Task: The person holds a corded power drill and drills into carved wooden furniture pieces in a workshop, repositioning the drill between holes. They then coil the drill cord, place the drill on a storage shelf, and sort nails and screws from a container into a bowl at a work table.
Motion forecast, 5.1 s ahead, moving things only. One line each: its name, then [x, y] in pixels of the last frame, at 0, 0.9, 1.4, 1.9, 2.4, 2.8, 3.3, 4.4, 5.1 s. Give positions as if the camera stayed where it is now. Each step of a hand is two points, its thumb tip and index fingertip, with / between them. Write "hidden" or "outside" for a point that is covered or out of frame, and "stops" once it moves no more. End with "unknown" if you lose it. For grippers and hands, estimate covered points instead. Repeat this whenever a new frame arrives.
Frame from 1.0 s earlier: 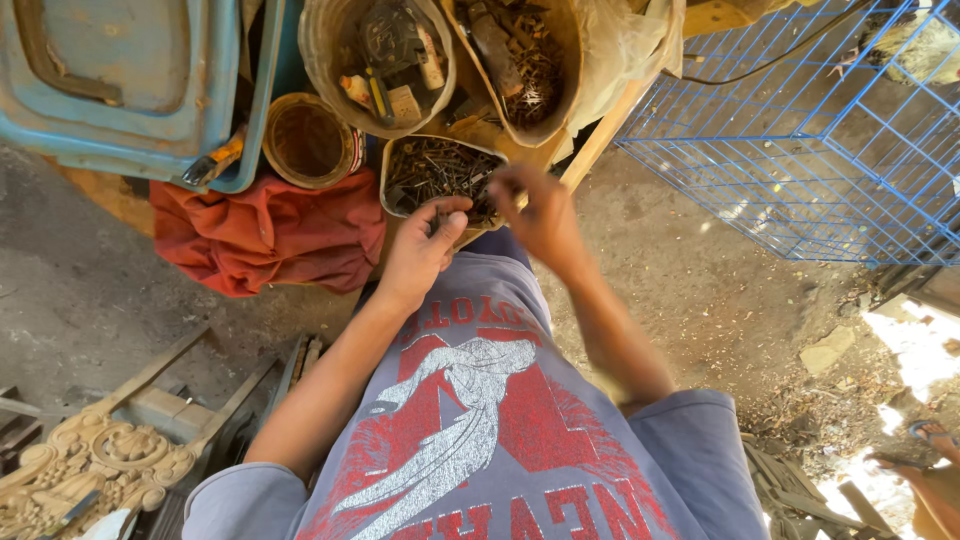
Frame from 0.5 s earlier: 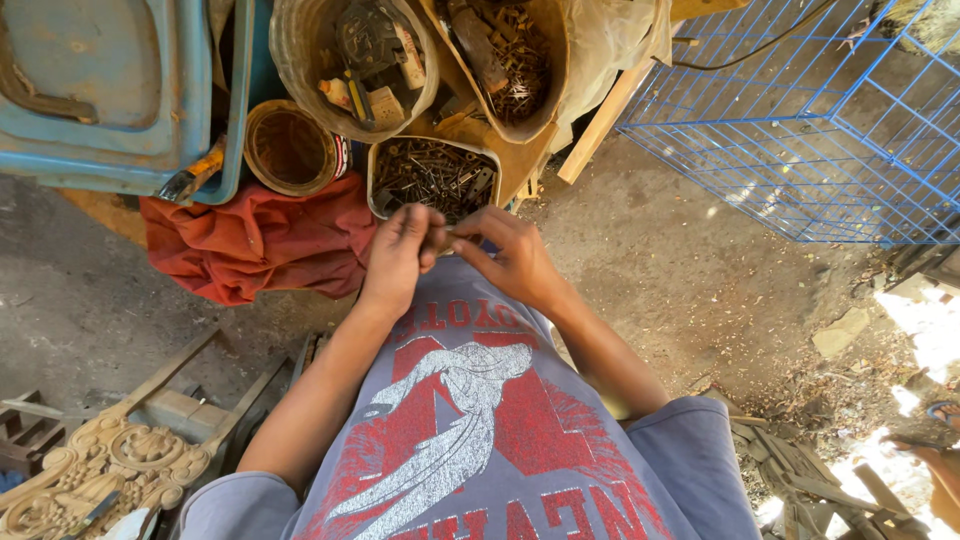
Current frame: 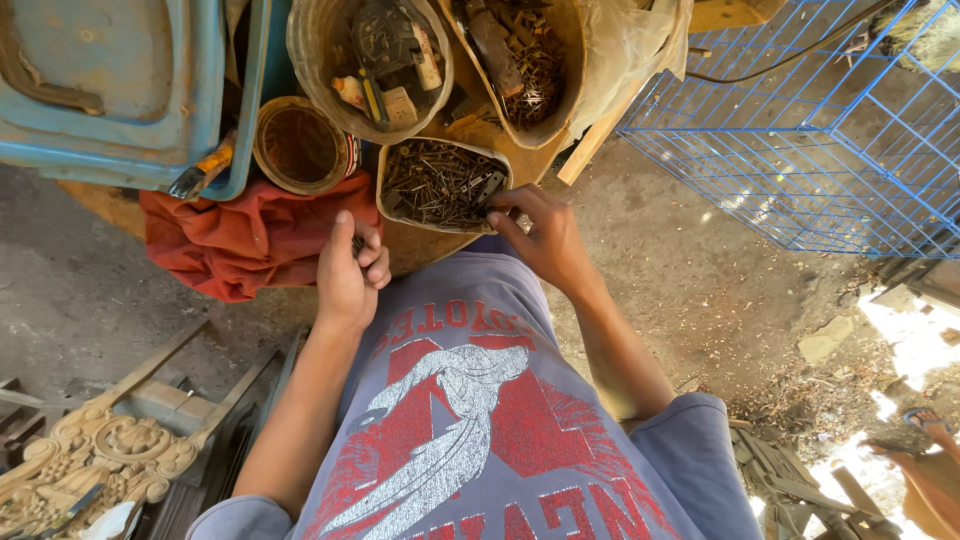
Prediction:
small rectangular tub of nails: [442, 185] [442, 185] [442, 185] [442, 185] [441, 182] [447, 177] [453, 173] stops
large tan tub of rusty hardware: [513, 63] [512, 36] [513, 34] [532, 63] [529, 80] stops
left hand: [341, 215]/[369, 240] [368, 228]/[381, 230] [379, 228]/[392, 230] [384, 236]/[399, 221] [375, 263]/[386, 248] [388, 261]/[400, 259] [382, 257]/[395, 254] [376, 254]/[388, 252] [389, 254]/[401, 251]
right hand: [494, 216]/[497, 201] [493, 107]/[514, 62] [504, 81]/[517, 43] [544, 94]/[558, 59] [509, 191]/[510, 176] [512, 206]/[513, 198] [517, 178]/[517, 163] [498, 204]/[501, 188] [502, 211]/[499, 188]

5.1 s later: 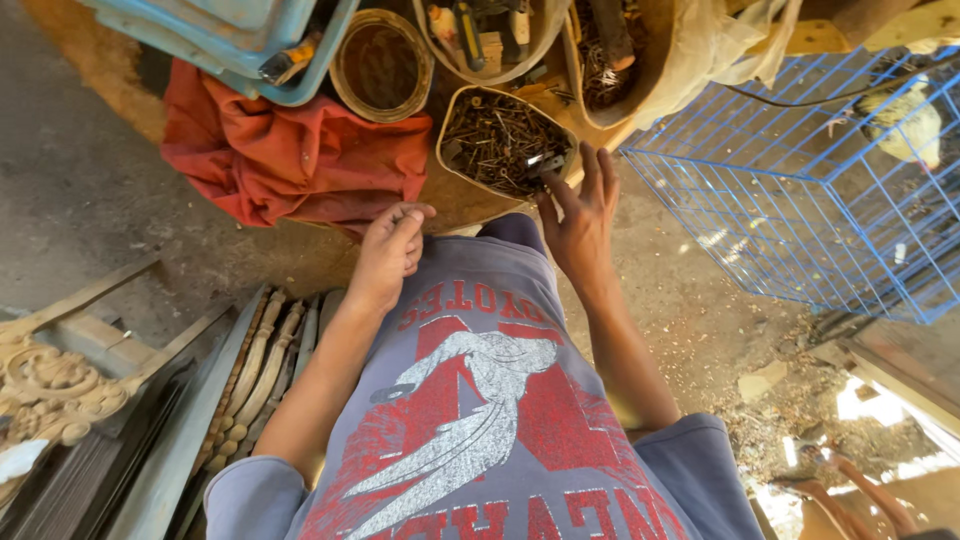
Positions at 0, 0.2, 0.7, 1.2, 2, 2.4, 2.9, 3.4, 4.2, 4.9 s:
small rectangular tub of nails: [506, 143] [503, 142] [501, 141] [504, 138] [501, 148] [501, 148] [498, 140] [517, 159] [517, 151] [518, 149]
handful of nails: hidden hidden hidden hidden [293, 307] [302, 321] [288, 292] [268, 290] [279, 307] [289, 324]
left hand: [417, 215]/[428, 215] [421, 212]/[433, 213] [395, 229]/[417, 230] [398, 252]/[417, 258] [291, 285]/[308, 276] [289, 304]/[297, 298] [277, 273]/[286, 267] [255, 268]/[266, 261] [296, 280]/[317, 285] [272, 309]/[281, 295]
right hand: [541, 196]/[545, 171] [539, 189]/[544, 161] [526, 185]/[530, 155] [520, 187]/[520, 168] [371, 273]/[363, 247] [329, 281]/[312, 258] [466, 175]/[467, 164] [490, 203]/[489, 197] [485, 205]/[483, 197] [326, 270]/[309, 248]

